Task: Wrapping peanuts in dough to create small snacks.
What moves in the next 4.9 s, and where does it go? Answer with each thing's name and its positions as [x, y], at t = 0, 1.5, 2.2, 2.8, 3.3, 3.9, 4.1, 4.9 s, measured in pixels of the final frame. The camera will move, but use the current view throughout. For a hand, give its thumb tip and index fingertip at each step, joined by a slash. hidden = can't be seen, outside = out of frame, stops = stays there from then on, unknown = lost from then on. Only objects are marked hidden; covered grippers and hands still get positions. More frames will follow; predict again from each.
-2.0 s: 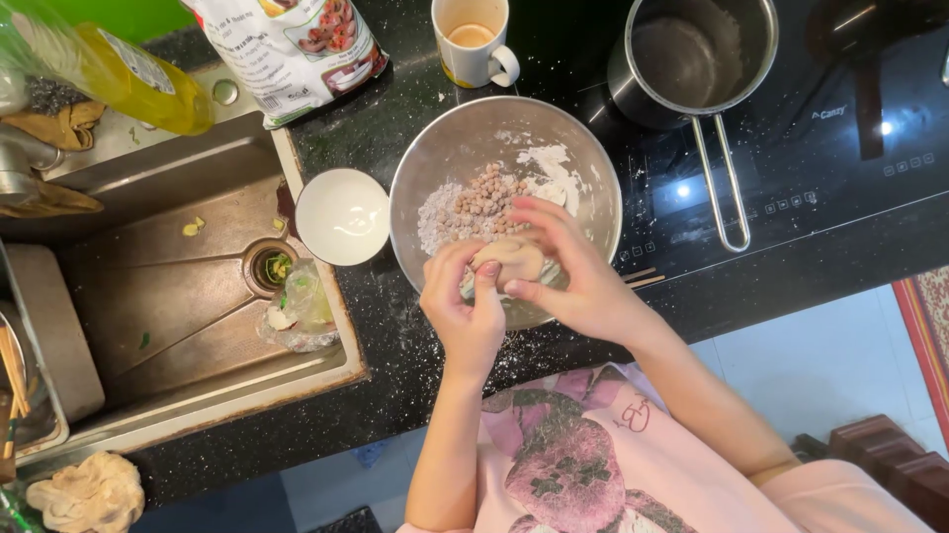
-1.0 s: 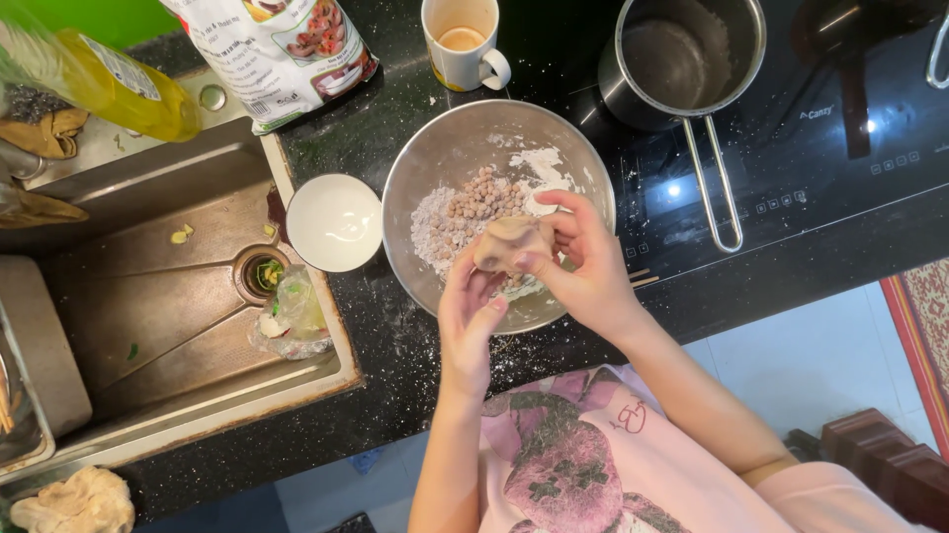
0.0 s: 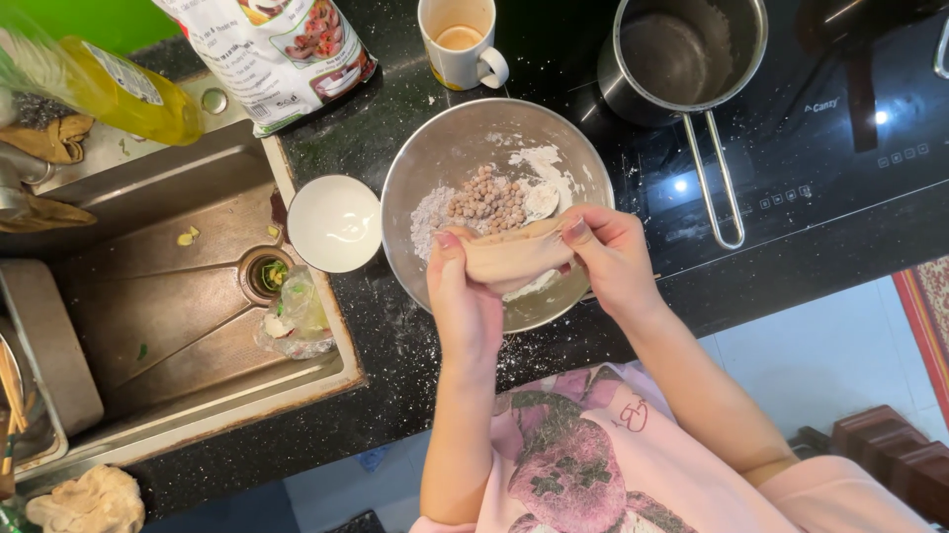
lump of tan dough: [515, 256] [466, 276] [465, 273] [486, 285] [481, 276] [442, 280] [446, 281] [462, 286]
left hand: [435, 234]/[470, 240] [417, 232]/[448, 249] [424, 236]/[445, 251] [514, 266]/[523, 259] [515, 259]/[512, 257] [447, 246]/[452, 248] [448, 245]/[453, 248] [480, 256]/[477, 276]
right hand: [570, 221]/[553, 238] [506, 293]/[510, 274] [510, 280]/[509, 261] [541, 267]/[553, 237] [530, 257]/[522, 241] [546, 217]/[538, 213] [507, 229]/[529, 219] [494, 268]/[493, 252]

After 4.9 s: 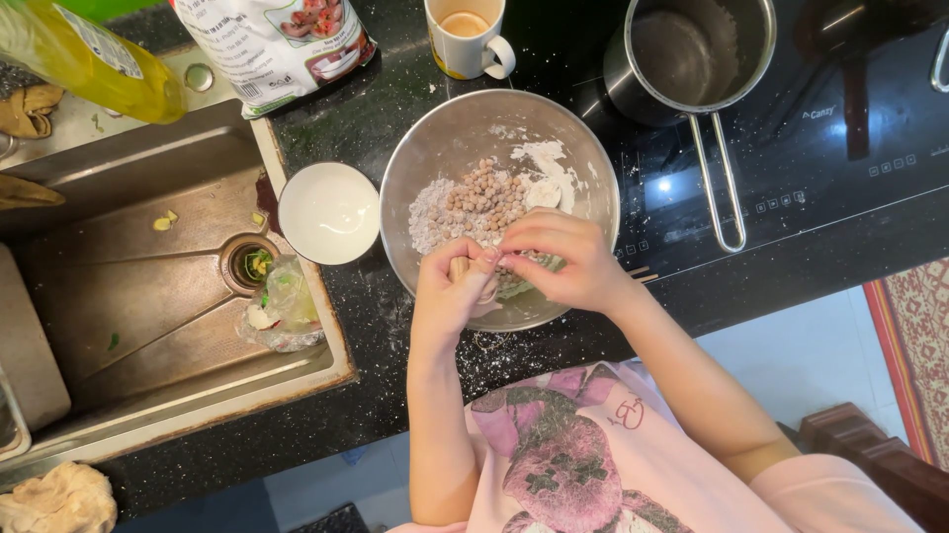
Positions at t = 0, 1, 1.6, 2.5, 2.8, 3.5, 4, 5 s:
lump of tan dough: [472, 281] [453, 279] [467, 279] [466, 270] [440, 271] [449, 263] [463, 253] [436, 270]
left hand: [492, 251]/[488, 271] [481, 253]/[479, 258] [479, 239]/[495, 254] [425, 234]/[446, 219] [397, 234]/[421, 232] [408, 231]/[431, 226] [424, 225]/[445, 218] [392, 246]/[410, 243]
right hand: [508, 264]/[508, 247] [544, 209]/[544, 205] [510, 249]/[501, 233] [503, 278]/[503, 265] [543, 229]/[544, 224] [531, 227]/[557, 222] [513, 241]/[505, 220] [547, 201]/[532, 205]

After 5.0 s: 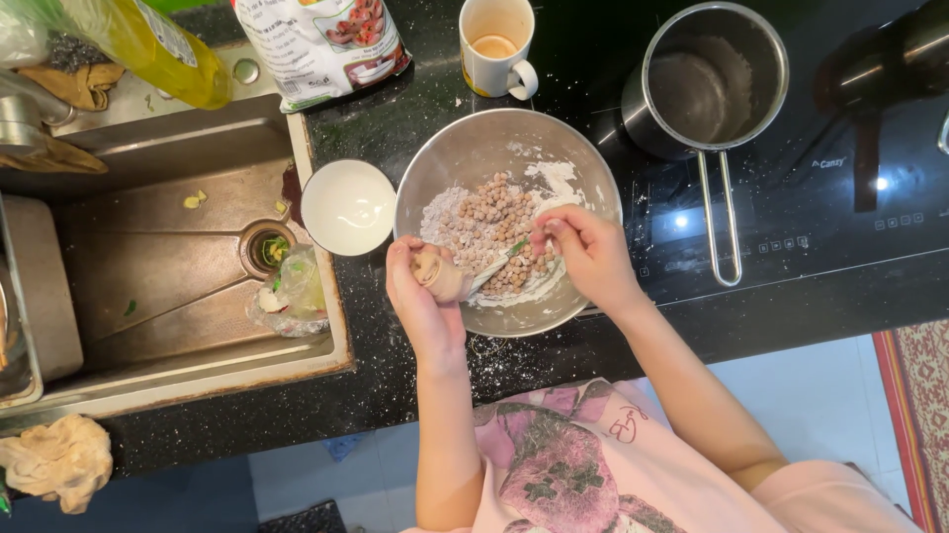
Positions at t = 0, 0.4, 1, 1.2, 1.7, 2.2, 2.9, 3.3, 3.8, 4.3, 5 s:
lump of tan dough: [437, 275] [441, 270] [448, 259] [456, 254] [454, 251] [457, 255] [464, 259] [461, 260] [456, 259] [460, 258] [437, 262]
left hand: [399, 247]/[417, 247] [406, 241]/[423, 243] [415, 226]/[431, 228] [424, 219]/[440, 221] [423, 218]/[438, 221] [420, 228]/[436, 227] [425, 231]/[440, 233] [422, 233]/[437, 234] [419, 232]/[434, 233] [419, 230]/[435, 233] [399, 236]/[415, 235]
right hand: [551, 224]/[537, 226] [544, 223]/[539, 205] [514, 235]/[530, 234] [519, 219]/[506, 208] [492, 259]/[489, 252] [492, 263]/[498, 248] [509, 255]/[506, 247] [526, 237]/[516, 236] [513, 259]/[518, 252] [506, 269]/[487, 240] [555, 220]/[549, 229]

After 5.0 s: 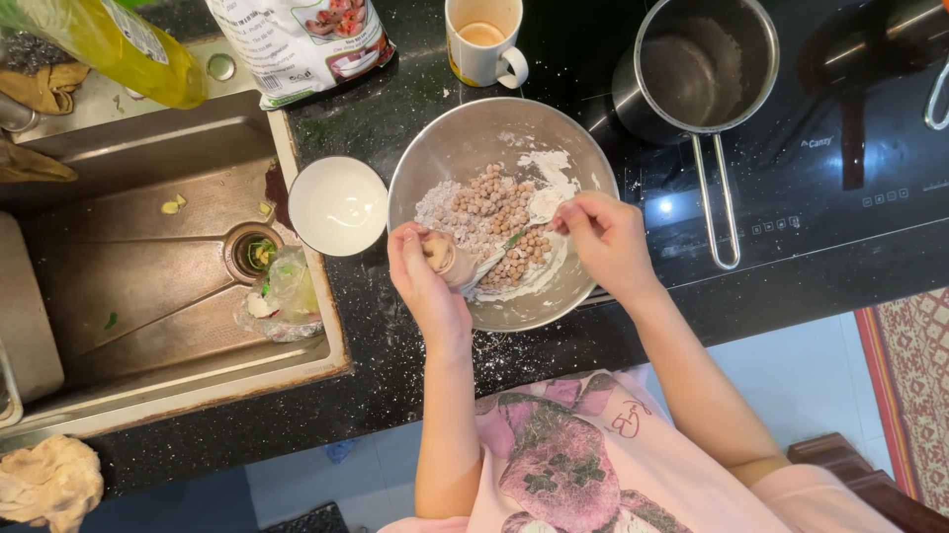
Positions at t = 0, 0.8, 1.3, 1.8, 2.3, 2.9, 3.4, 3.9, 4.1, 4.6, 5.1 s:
lump of tan dough: [446, 259] [421, 270] [450, 257] [486, 253] [486, 255] [455, 257] [444, 263] stops
left hand: [406, 234]/[422, 233] [380, 244]/[395, 242] [412, 229]/[426, 229] [451, 224]/[465, 222] [453, 227]/[465, 227] [421, 232]/[435, 232] [411, 237]/[424, 238] stops
right hand: [564, 210]/[558, 219] [463, 235]/[471, 225] [479, 271]/[481, 255] [526, 249]/[533, 254] [554, 238]/[546, 216] [561, 218]/[556, 222] [514, 203]/[509, 218] [501, 187]/[491, 183] [497, 197]/[505, 188] [500, 185]/[497, 192] [479, 222]/[494, 221]

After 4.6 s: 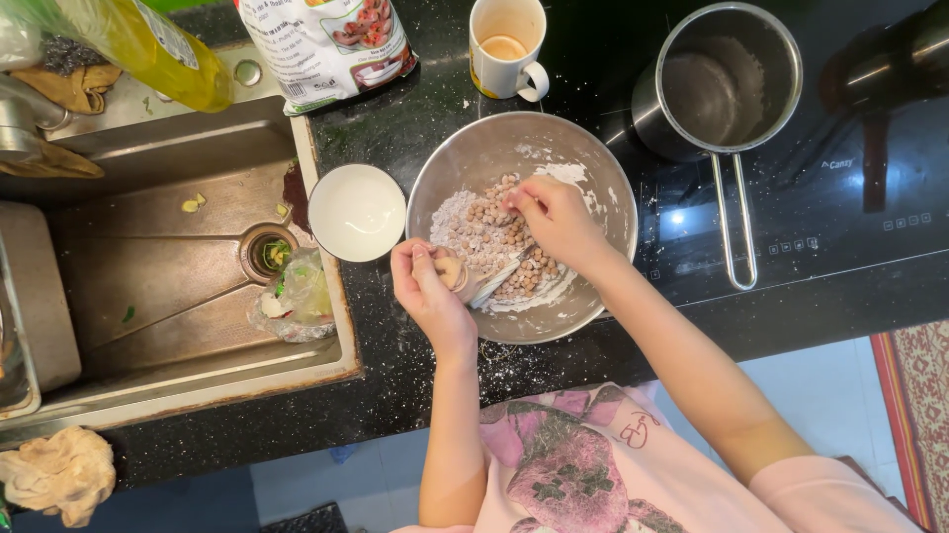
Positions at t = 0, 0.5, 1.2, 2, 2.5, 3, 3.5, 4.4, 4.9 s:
left hand: [419, 248]/[431, 252] [418, 249]/[431, 251] [417, 250]/[430, 251] [430, 251]/[444, 255] [404, 263]/[415, 264] [412, 261]/[425, 263] [417, 262]/[428, 263] [413, 254]/[426, 258] [409, 250]/[421, 253]
right hand: [513, 197]/[510, 204] [490, 233]/[505, 232] [488, 240]/[517, 264] [499, 286]/[501, 277] [545, 241]/[545, 245] [546, 245]/[565, 239] [574, 216]/[567, 216] [542, 237]/[552, 229] [493, 294]/[482, 255]

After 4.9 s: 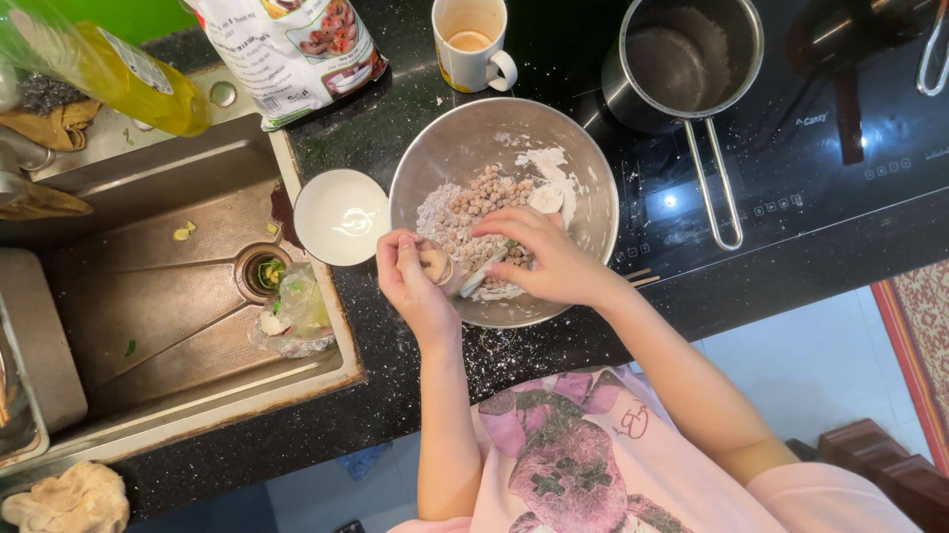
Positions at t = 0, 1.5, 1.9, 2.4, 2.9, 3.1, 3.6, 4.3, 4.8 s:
lump of tan dough: [436, 266] [436, 271] [436, 267] [437, 265] [435, 267] [432, 266] [434, 264] [469, 258] [470, 255]
left hand: [403, 239]/[415, 241] [399, 237]/[413, 241] [402, 236]/[415, 240] [404, 235]/[415, 241] [401, 237]/[413, 241] [397, 237]/[411, 241] [400, 236]/[414, 241] [434, 231]/[446, 231] [433, 232]/[447, 232]
right hand: [490, 274]/[475, 235] [526, 199]/[517, 208] [518, 213]/[511, 209] [505, 240]/[510, 234] [522, 228]/[517, 224] [503, 235]/[529, 246] [485, 233]/[466, 213] [496, 260]/[498, 255] [506, 249]/[504, 241]

